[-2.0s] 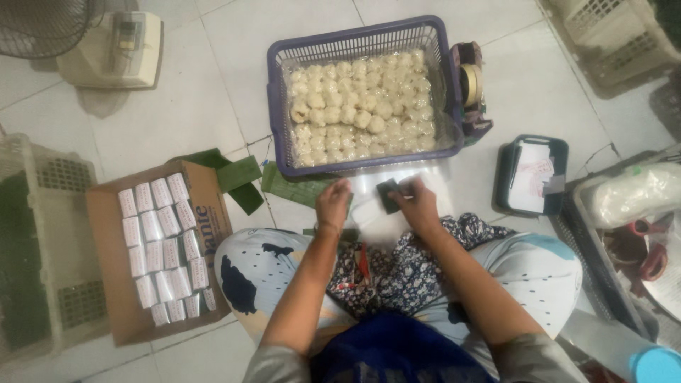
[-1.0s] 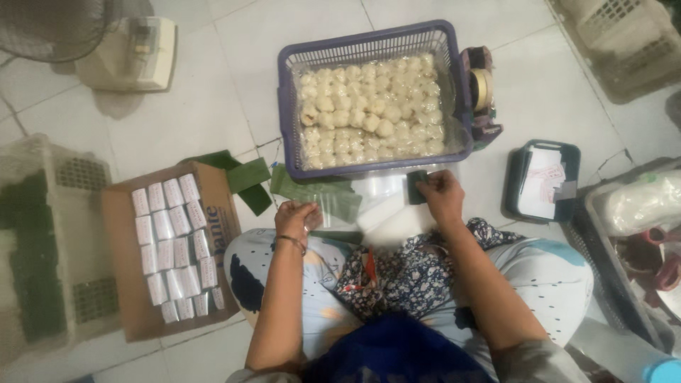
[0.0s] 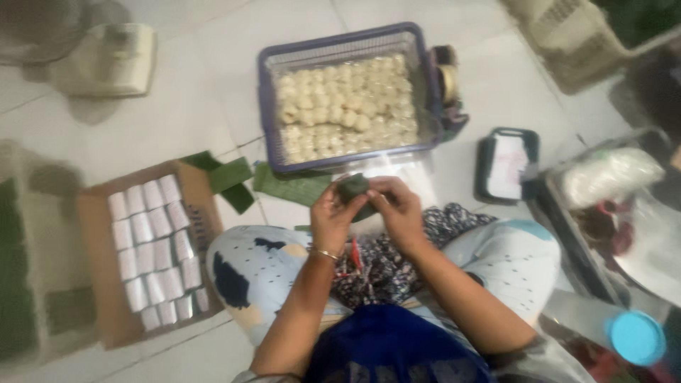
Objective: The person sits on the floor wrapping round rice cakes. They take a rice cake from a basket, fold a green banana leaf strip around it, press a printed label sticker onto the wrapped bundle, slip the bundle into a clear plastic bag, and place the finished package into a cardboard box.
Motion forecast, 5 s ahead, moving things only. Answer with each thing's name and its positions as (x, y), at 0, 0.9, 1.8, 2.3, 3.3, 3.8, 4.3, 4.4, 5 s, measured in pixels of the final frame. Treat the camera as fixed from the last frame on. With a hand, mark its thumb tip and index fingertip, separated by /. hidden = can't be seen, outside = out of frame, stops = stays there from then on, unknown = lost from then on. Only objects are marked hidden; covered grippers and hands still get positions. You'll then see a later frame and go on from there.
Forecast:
green leaf-wrapped bundle: (356, 197) (346, 214) (336, 224) (329, 224) (362, 218) (365, 212) (367, 203) (371, 202) (370, 198)
clear plastic wrapper: (356, 199) (347, 214) (335, 225) (328, 225) (361, 218) (365, 211) (368, 203) stops
white label with red print: (511, 165) (509, 170) (366, 235) (337, 226) hidden hidden hidden hidden (363, 191)
left hand: (363, 198)/(351, 178) (351, 210)/(340, 192) (341, 219)/(332, 198) (339, 221)/(328, 199) (343, 213)/(347, 206) (343, 205)/(349, 204) (344, 197)/(347, 196) (351, 200)/(351, 196) (370, 220)/(369, 218)
right hand: (371, 193)/(369, 188) (499, 174)/(512, 170) (375, 229)/(372, 226) (350, 223)/(350, 214) (366, 220)/(366, 192) (464, 115)/(461, 119) (463, 132)/(461, 132) (463, 132)/(464, 132) (388, 206)/(388, 183)

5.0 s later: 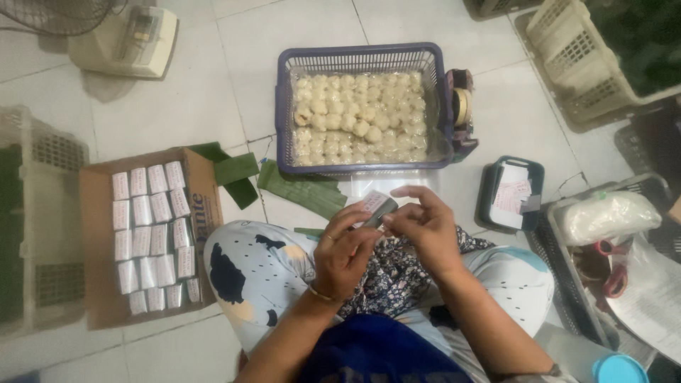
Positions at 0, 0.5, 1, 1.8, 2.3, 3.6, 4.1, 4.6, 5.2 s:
green leaf-wrapped bundle: (376, 211) (349, 249) (220, 258) (178, 287) hidden hidden hidden hidden (184, 290)
clear plastic wrapper: (376, 211) (370, 239) (261, 242) (201, 281) hidden hidden hidden hidden hidden
white label with red print: (371, 203) (352, 240) (220, 253) (177, 285) hidden hidden hidden hidden (184, 290)
translucent plastic sheet: hidden hidden (375, 218) (375, 218) (375, 218) (426, 87) (397, 126) (396, 125) (365, 176)
round white rice cake: hidden hidden hidden hidden (376, 137) hidden hidden (402, 148) (364, 183)
left hand: (373, 233)/(373, 231) (366, 255)/(359, 243) (257, 253)/(266, 247) (206, 287)/(190, 284) (235, 216)/(227, 215) (418, 95)/(430, 87) (406, 141)/(406, 124) (400, 136)/(401, 130) (346, 182)/(356, 159)
right hand: (392, 220)/(395, 198) (376, 249)/(372, 223) (317, 274)/(309, 208) (360, 211)/(364, 179) (456, 188)/(457, 182) (412, 199)/(408, 198) (401, 208)/(399, 203) (422, 186)/(420, 177) (369, 198)/(379, 176)

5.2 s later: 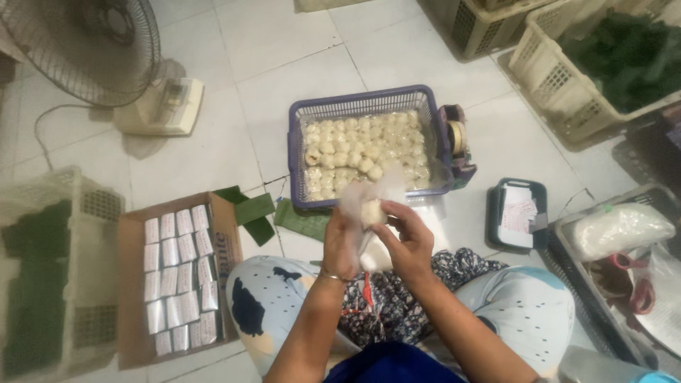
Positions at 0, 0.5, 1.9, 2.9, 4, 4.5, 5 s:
translucent plastic sheet: (370, 204) (356, 220) (366, 244) (388, 247) (350, 249) hidden hidden
round white rice cake: (372, 213) (350, 234) (370, 253) (393, 249) (353, 247) hidden hidden
green banana leaf strip: (303, 221) (303, 221) (303, 221) (323, 231) (337, 252) (363, 237) (362, 233)
left hand: (354, 212)/(363, 191) (355, 233)/(338, 203) (368, 241)/(359, 228) (305, 222)/(285, 220) (339, 240)/(357, 233) (351, 242)/(353, 218) (371, 244)/(352, 217)
right hand: (377, 227)/(385, 205) (361, 237)/(354, 230) (371, 257)/(380, 230) (398, 252)/(391, 246) (364, 249)/(362, 240) (365, 247)/(365, 240) (376, 239)/(383, 220)

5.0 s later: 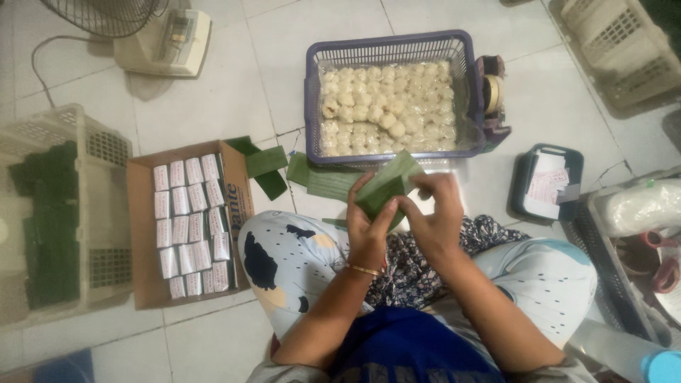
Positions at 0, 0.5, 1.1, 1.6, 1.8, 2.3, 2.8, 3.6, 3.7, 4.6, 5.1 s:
green banana leaf strip: (385, 191) (389, 195) (403, 209) (416, 205) (416, 204) (430, 187) (388, 194) (367, 216) (370, 215) (376, 214) (380, 215)
clear plastic wrapper: hidden hidden (402, 184) (402, 184) (397, 184) (345, 201) (380, 198) (369, 216) (372, 215) (379, 213) (383, 214)
left hand: (394, 204)/(375, 174) (388, 203)/(372, 166) (384, 198)/(378, 194) (386, 172)/(380, 181) (376, 176)/(368, 177) (334, 190)/(332, 187) (381, 198)/(375, 176) (378, 211)/(374, 199) (377, 210)/(373, 197) (382, 209)/(375, 194) (386, 210)/(380, 194)
right hand: (400, 199)/(409, 179) (396, 203)/(398, 186) (407, 212)/(415, 203) (418, 205)/(423, 190) (417, 205)/(423, 190) (432, 188)/(437, 182) (400, 198)/(403, 187) (519, 175)/(519, 173) (545, 186)/(548, 191) (546, 184)/(548, 186) (538, 193)/(549, 188)

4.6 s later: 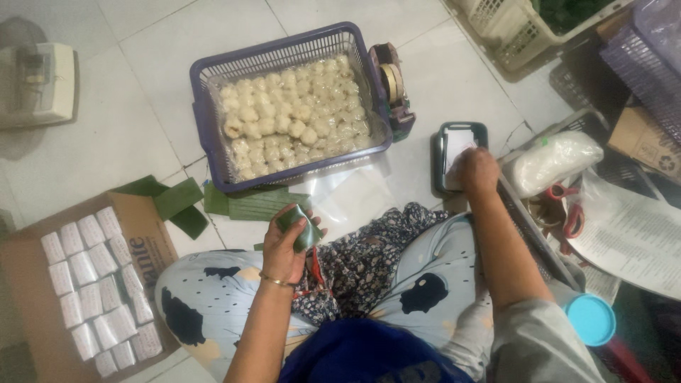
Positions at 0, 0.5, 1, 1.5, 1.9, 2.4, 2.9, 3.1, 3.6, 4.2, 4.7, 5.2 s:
green banana leaf strip: (299, 228) (303, 228) (288, 222) (268, 240) (241, 241) (303, 222) (315, 216) (315, 210) (309, 204) (301, 223) (266, 255) (141, 310)
clear plastic wrapper: (299, 228) (303, 228) (292, 220) (281, 232) (260, 232) (313, 219) (320, 218) (319, 212) (316, 204) (317, 216) (298, 237) (159, 301)
white label with red print: (458, 167) (461, 159) (418, 165) (280, 236) (244, 243) hidden hidden hidden (299, 195) (272, 228) (247, 257) (140, 308)
left hand: (302, 222)/(295, 207) (306, 223)/(299, 206) (305, 219)/(285, 197) (298, 226)/(276, 198) (279, 219)/(266, 198) (306, 212)/(306, 204) (302, 209)/(305, 206) (303, 208)/(302, 204) (323, 219)/(318, 218) (320, 232)/(313, 228) (299, 260)/(281, 232) (173, 298)/(162, 292)
right hand: (460, 155)/(463, 157) (456, 165)/(464, 159) (422, 158)/(422, 152) (309, 216)/(308, 206) (286, 252)/(283, 211) (326, 218)/(322, 189) (405, 113)/(404, 115) (414, 119)/(411, 118) (397, 141)/(397, 140) (326, 223)/(328, 207) (315, 248)/(303, 216) (271, 243)/(255, 194)

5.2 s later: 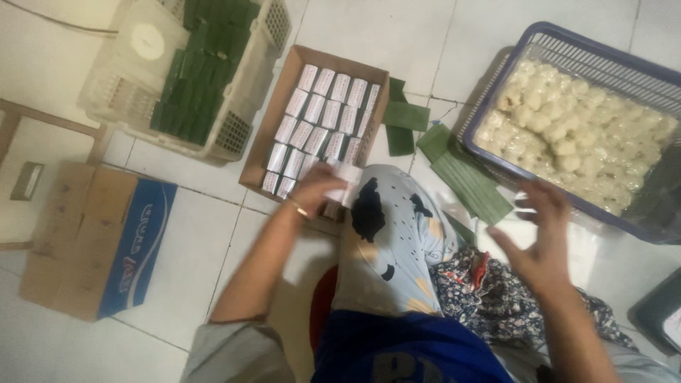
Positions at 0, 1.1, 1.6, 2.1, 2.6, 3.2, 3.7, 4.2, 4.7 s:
green banana leaf strip: (342, 183) (295, 191) stops
clear plastic wrapper: (342, 183) (294, 192) hidden hidden hidden hidden hidden hidden hidden
white label with red print: (344, 181) (295, 191) stops
translucent plastic sheet: hidden (512, 248) (512, 248) (512, 248) (512, 248) (499, 244) (480, 231) (537, 147) (534, 149)
round white rice cake: hidden hidden hidden hidden (571, 166) (571, 166) (571, 166) (578, 161) (585, 156)
left hand: (347, 190)/(339, 176) (300, 196)/(291, 185) (333, 174)/(333, 166) (319, 187)/(316, 181) (517, 242)/(517, 243) (530, 255)/(520, 252) (526, 240)/(524, 240) (603, 162)/(602, 143) (582, 175)/(575, 164)
right hand: (488, 231)/(521, 184) (542, 231)/(574, 210) (530, 233)/(556, 209) (576, 260)/(600, 247) (600, 266)/(600, 262) (589, 259)/(592, 255) (542, 251)/(537, 246) (535, 251)/(535, 244) (530, 249)/(530, 242)

